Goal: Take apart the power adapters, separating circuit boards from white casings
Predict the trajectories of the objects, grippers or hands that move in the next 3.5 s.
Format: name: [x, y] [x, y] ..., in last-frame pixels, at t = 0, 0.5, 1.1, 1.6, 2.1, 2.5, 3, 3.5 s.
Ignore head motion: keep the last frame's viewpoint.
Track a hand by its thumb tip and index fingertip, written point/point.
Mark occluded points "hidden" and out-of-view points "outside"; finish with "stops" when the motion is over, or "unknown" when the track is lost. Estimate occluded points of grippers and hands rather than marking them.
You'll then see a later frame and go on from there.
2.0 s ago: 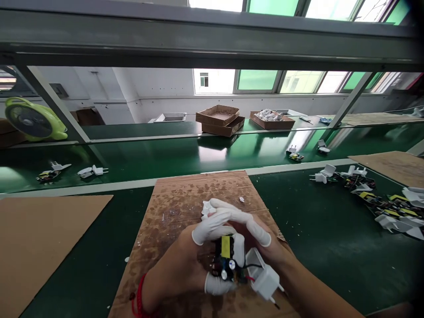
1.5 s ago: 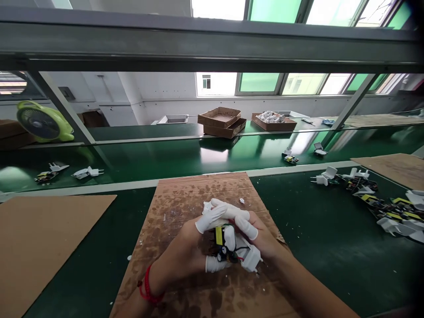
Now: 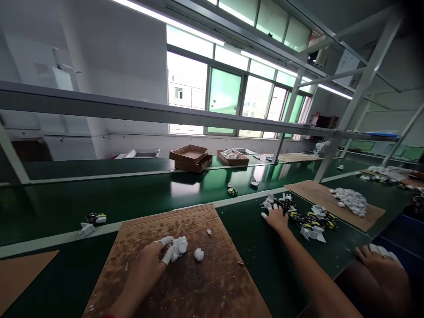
power adapter with circuit board and white casing: [273, 203] [204, 213] [158, 244] [171, 245] [164, 248] [160, 247] [158, 242] [176, 250]
small white putty lump: [199, 254] [199, 254] [199, 257] [193, 259] [173, 284] [171, 289] [170, 283] hidden
left hand: [170, 250]/[174, 245] [183, 256]/[183, 236] [161, 234]/[167, 235] [175, 239]/[181, 230] [167, 240]/[169, 235] [167, 237]/[173, 237] [173, 238]/[171, 240] [193, 265]/[187, 228]
right hand: [262, 209]/[265, 205] [220, 203]/[214, 204] [196, 260]/[206, 253] [192, 261]/[194, 257] [172, 294]/[174, 286] [171, 311]/[170, 297] [192, 240]/[194, 225] [191, 254]/[186, 250]

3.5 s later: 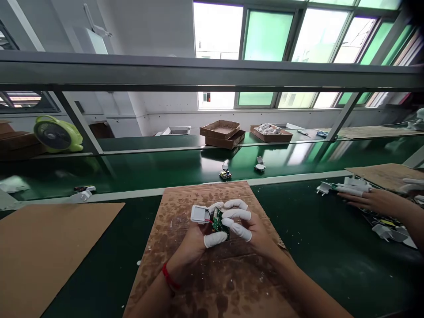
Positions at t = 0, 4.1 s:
left hand: [231, 237]/[222, 200] [225, 229]/[218, 207]
right hand: [228, 226]/[222, 221] [224, 222]/[212, 199]

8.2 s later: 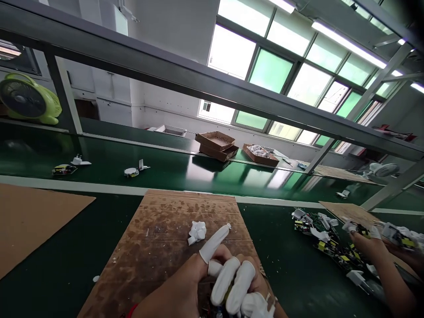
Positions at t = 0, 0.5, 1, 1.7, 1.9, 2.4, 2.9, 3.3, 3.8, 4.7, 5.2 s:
power adapter with circuit board and white casing: [237, 302] [243, 299] [210, 234] [168, 188] stops
power adapter with circuit board and white casing: hidden hidden hidden hidden hidden hidden [299, 219] [265, 207] [180, 213] [182, 215] [187, 220]
large white putty clump: [197, 232] [197, 232] [197, 232] [197, 232] [197, 232] [197, 232] [197, 232] [197, 232] [197, 232] [203, 269] [209, 251]
left hand: [231, 254]/[240, 270] [224, 252]/[237, 255] [207, 245]/[193, 206] [185, 225]/[185, 219] [180, 227]/[181, 221] [185, 230]/[185, 223] [189, 231]/[193, 224] [208, 240]/[210, 233] [176, 211]/[186, 205] [177, 213]/[188, 211] [184, 215]/[191, 214]

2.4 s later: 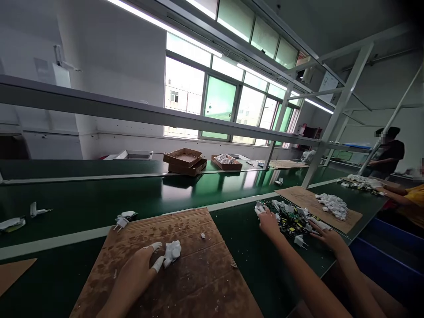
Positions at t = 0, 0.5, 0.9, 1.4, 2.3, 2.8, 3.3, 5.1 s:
power adapter with circuit board and white casing: hidden [259, 211] [229, 211] [151, 242] [152, 242] [158, 245] [166, 252] [170, 259]
large white putty clump: [172, 253] [172, 253] [172, 253] [172, 253] [179, 288] [185, 269] [185, 269] hidden
left hand: [158, 257]/[158, 251] [162, 255]/[166, 249] [178, 256]/[182, 250] [146, 241]/[156, 232] [147, 243]/[157, 236] [154, 242]/[161, 238] [165, 245]/[169, 238] [174, 257]/[174, 246]
right hand: [256, 220]/[255, 216] [256, 222]/[257, 218] [223, 216]/[224, 208] [183, 242]/[178, 236] [178, 275]/[183, 285] [192, 251]/[189, 253] [189, 250]/[186, 251] [179, 260]/[170, 251]

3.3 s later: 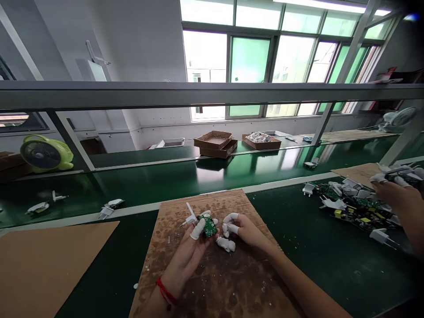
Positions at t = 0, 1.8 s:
power adapter with circuit board and white casing: [205, 226] [210, 233]
left hand: [204, 221]/[207, 214] [214, 234]/[213, 223]
right hand: [227, 226]/[224, 227] [218, 235]/[209, 225]

